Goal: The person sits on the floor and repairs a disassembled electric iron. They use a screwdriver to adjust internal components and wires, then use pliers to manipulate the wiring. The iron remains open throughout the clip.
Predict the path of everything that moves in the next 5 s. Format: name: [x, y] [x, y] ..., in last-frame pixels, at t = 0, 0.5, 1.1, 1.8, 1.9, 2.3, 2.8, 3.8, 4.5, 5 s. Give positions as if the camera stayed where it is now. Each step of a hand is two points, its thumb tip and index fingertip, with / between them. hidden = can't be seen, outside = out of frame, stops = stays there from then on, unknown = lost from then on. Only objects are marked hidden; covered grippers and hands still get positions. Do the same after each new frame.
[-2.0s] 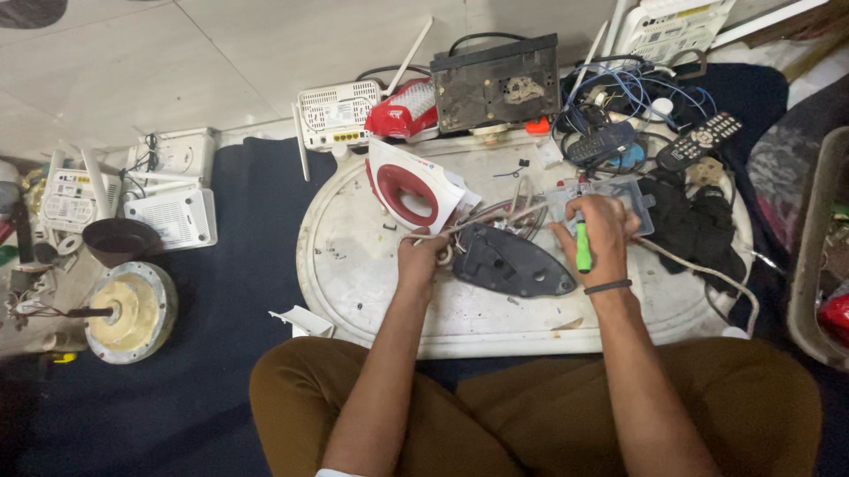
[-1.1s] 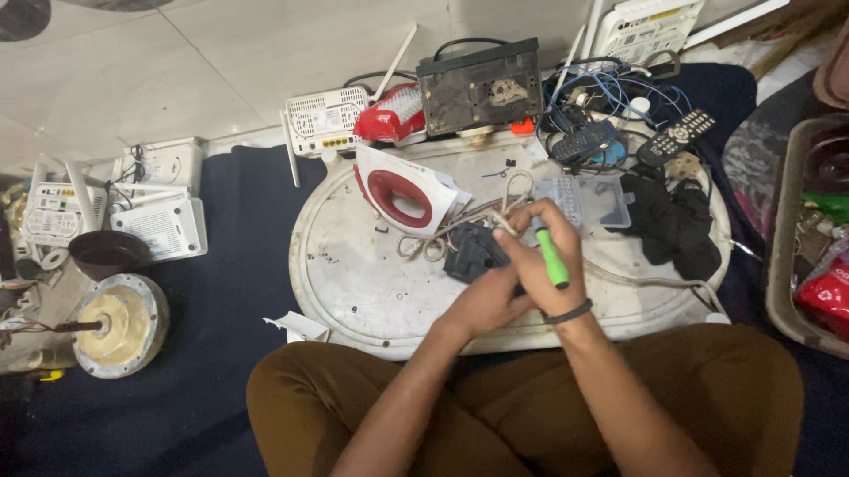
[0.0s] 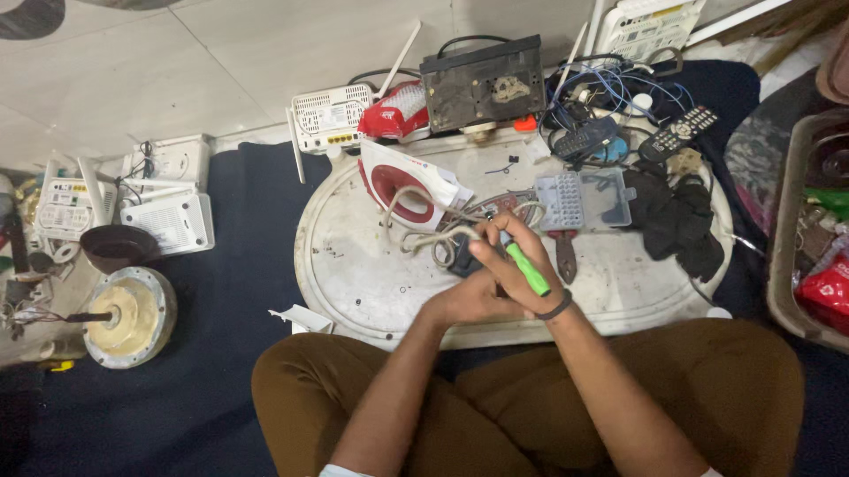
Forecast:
green-handled screwdriver: [525, 268] [533, 271] [549, 260] [530, 251] [545, 240] [524, 268] [501, 262] [506, 220] [517, 241] [509, 245]
beige power cord with plug: [438, 236] [462, 241] [444, 220] [383, 259] [383, 252] [351, 263] [356, 259] [348, 259] [336, 249] [340, 257]
metal iron soleplate: [507, 208] [507, 208] [507, 208] [507, 208] [507, 208] [507, 208] [507, 208] [473, 211] hidden hidden
left hand: [524, 308]/[534, 283] [429, 213]/[445, 202] [516, 266]/[527, 281] [358, 224]/[335, 222] [368, 235]/[316, 231] [473, 264]/[443, 198] [405, 210]/[414, 218] [420, 244]/[438, 253] [407, 233]/[392, 243] [434, 274]/[430, 261]
right hand: [474, 248]/[491, 246] [494, 285]/[510, 281] [507, 241]/[530, 235] [502, 229]/[527, 226] [519, 221]/[548, 217] [485, 239]/[501, 242] [475, 259]/[501, 239] [485, 227]/[505, 213] [495, 240]/[520, 233] [490, 232]/[503, 222]

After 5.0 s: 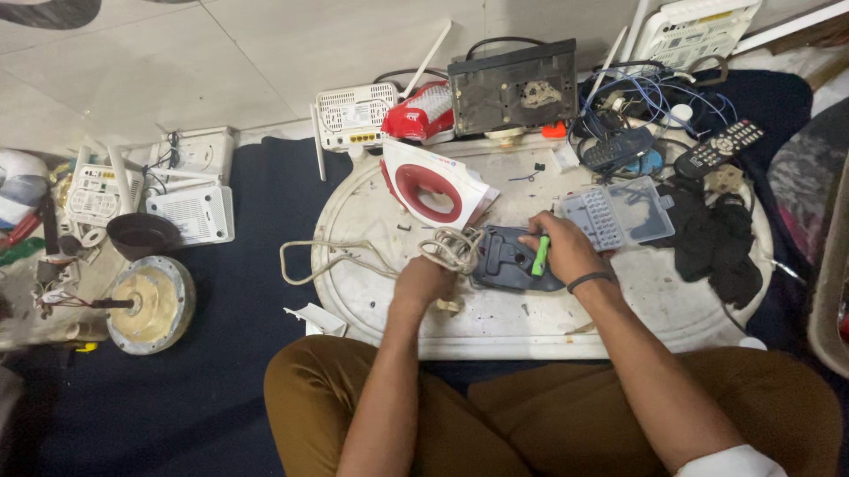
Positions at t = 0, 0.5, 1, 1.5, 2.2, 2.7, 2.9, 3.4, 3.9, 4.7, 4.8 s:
beige power cord with plug: [365, 257] [366, 256] [368, 256] [367, 255] [363, 257] [361, 256] [361, 254] [360, 255] [370, 270] [352, 280] [342, 286]
left hand: [459, 279]/[455, 265] [473, 259]/[472, 245] [463, 261]/[469, 238] [460, 256]/[458, 246] [413, 231]/[415, 237] [448, 250]/[418, 233] [442, 236]/[430, 239] [431, 240]/[436, 241] [362, 250]/[352, 232] [413, 239]/[403, 244] [394, 251]/[380, 260]

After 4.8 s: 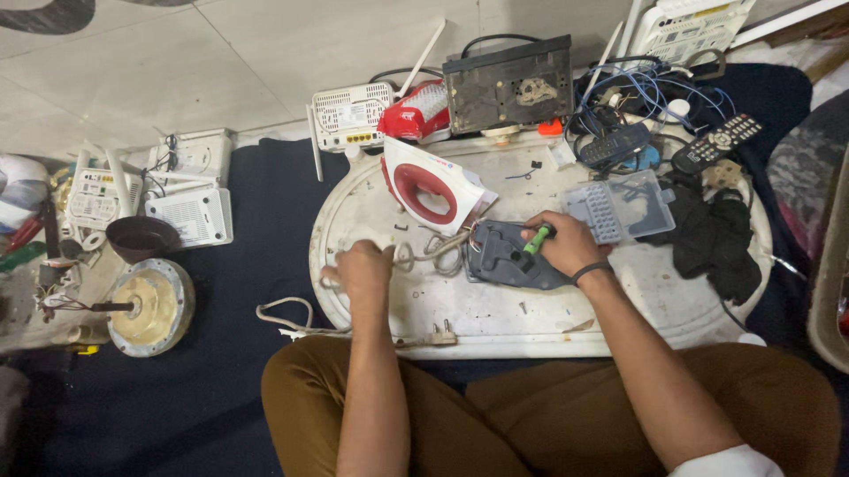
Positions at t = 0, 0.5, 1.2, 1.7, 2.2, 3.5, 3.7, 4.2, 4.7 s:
green-handled screwdriver: [536, 240] [528, 247] [524, 259] [527, 269] [524, 271] [515, 263] [515, 262] [517, 265] [527, 261]
dark gray plastic iron base cover: [515, 257] [510, 255] [505, 258] [502, 258] [500, 255] [493, 255] [492, 254] [494, 254] [499, 250]
beige power cord with plug: [342, 285] [368, 290] stops
left hand: [394, 250]/[380, 259] [432, 216]/[429, 220] [455, 269]/[448, 263] [468, 264]/[472, 246] [459, 242]/[467, 242] [462, 242]/[461, 240] [464, 245]/[463, 246] [464, 242]/[464, 247] [469, 246]/[469, 243]
right hand: [524, 235]/[529, 225] [519, 231]/[520, 221] [511, 244]/[510, 226] [512, 291]/[507, 226] [516, 294]/[508, 222] [518, 278]/[491, 219] [516, 277]/[490, 219] [515, 287]/[496, 221] [523, 282]/[496, 215]

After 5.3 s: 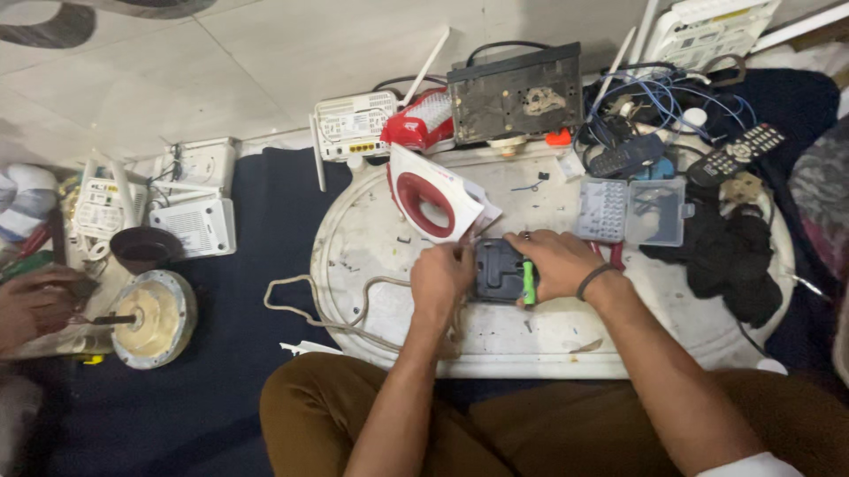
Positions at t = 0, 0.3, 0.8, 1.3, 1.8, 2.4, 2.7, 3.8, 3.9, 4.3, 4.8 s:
green-handled screwdriver: [528, 282] [525, 285] [523, 289] [521, 294] [518, 299] [514, 298] [518, 284] stops
red and white iron housing: [436, 196] [440, 191] [438, 194] [441, 201] [445, 205] [439, 197] [413, 189] [403, 256] [403, 253] [401, 255] [394, 234]
dark gray plastic iron base cover: [503, 270] [502, 273] [499, 277] [497, 281] [496, 287] [490, 288] [498, 269] [499, 256] [500, 256] [499, 256] [494, 261]
left hand: [465, 255]/[461, 260] [473, 243]/[479, 211] [463, 239]/[436, 209] [465, 241]/[454, 228] [458, 212]/[445, 220] [456, 199]/[461, 205] [427, 227]/[418, 202] [407, 279]/[427, 270] [410, 277]/[432, 268] [397, 258]/[359, 250] [472, 286]/[469, 283]
right hand: [527, 303]/[508, 233] [519, 310]/[513, 241] [519, 315]/[513, 244] [517, 319]/[510, 247] [518, 323]/[508, 257] [517, 318]/[503, 253] [516, 296]/[511, 237] [509, 288]/[515, 224] [508, 289]/[514, 223] [509, 290]/[513, 223] [506, 298]/[500, 226]

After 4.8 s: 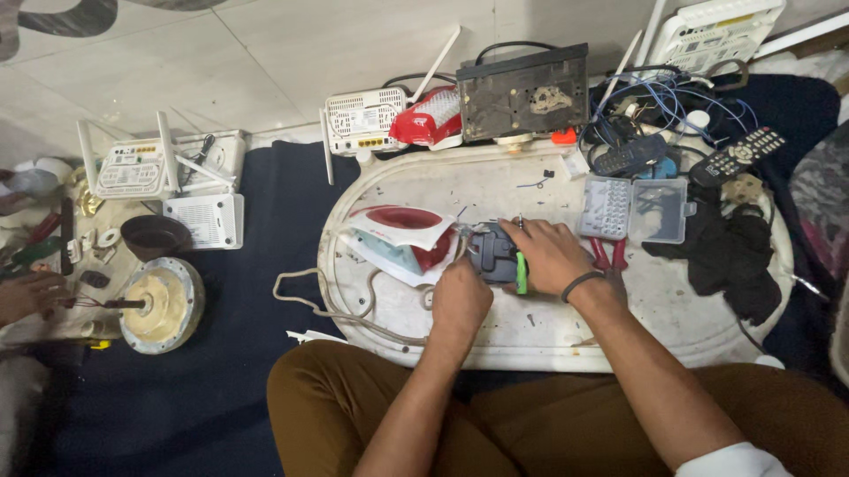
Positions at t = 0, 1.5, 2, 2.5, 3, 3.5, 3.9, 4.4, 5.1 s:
green-handled screwdriver: [521, 273] [534, 273] [548, 264] [551, 269] [553, 267] [546, 269] [540, 270] [534, 274] [530, 276]
red and white iron housing: [405, 241] [405, 241] [405, 241] [405, 241] [405, 241] [405, 241] [405, 241] [405, 241] [413, 205]
dark gray plastic iron base cover: [496, 254] [506, 265] [514, 255] [517, 259] [519, 257] [514, 258] [509, 261] [507, 262] [500, 263]
left hand: [474, 278]/[471, 276] [483, 247]/[473, 243] [483, 263]/[484, 243] [489, 268]/[488, 242] [489, 267]/[489, 248] [487, 268]/[497, 253] [485, 254]/[495, 245] [494, 254]/[495, 243] [416, 210]/[418, 216]
right hand: [508, 290]/[503, 220] [520, 305]/[503, 229] [527, 294]/[512, 223] [528, 295]/[512, 225] [527, 295]/[512, 223] [523, 296]/[509, 221] stops

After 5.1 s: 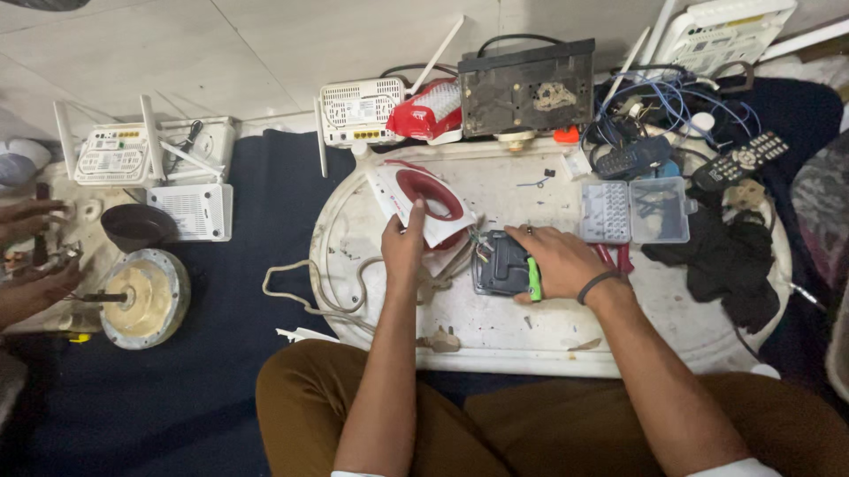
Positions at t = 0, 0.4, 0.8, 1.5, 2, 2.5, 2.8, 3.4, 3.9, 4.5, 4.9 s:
green-handled screwdriver: [535, 278] [522, 275] [512, 271] [525, 266] [526, 264] [491, 276] [492, 274] [490, 271] [485, 286] [485, 284] [489, 277]
red and white iron housing: [421, 204] [423, 168] [411, 177] [410, 191] [418, 194] stops
dark gray plastic iron base cover: [504, 264] [494, 257] [488, 250] [459, 286] [438, 279] [440, 265] [442, 265] [442, 262] [449, 259] [448, 257] [447, 266]
metal iron soleplate: hidden hidden hidden [502, 253] [513, 257] stops
left hand: [418, 206]/[419, 212] [430, 207]/[413, 187] [421, 216]/[407, 199] [401, 209]/[402, 196] [465, 252]/[429, 221] [456, 254]/[428, 226] [456, 252]/[431, 225] [455, 254]/[434, 248] [456, 253]/[451, 239] [455, 252]/[449, 239] [464, 272]/[442, 262]
right hand: [522, 302]/[509, 228] [506, 296]/[506, 220] [496, 292]/[511, 215] [495, 267]/[485, 245] [493, 259]/[479, 236] [498, 257]/[492, 243] [497, 254]/[494, 245] [496, 256]/[495, 241] [499, 267]/[477, 245] [500, 265]/[481, 244] [497, 260]/[489, 242]

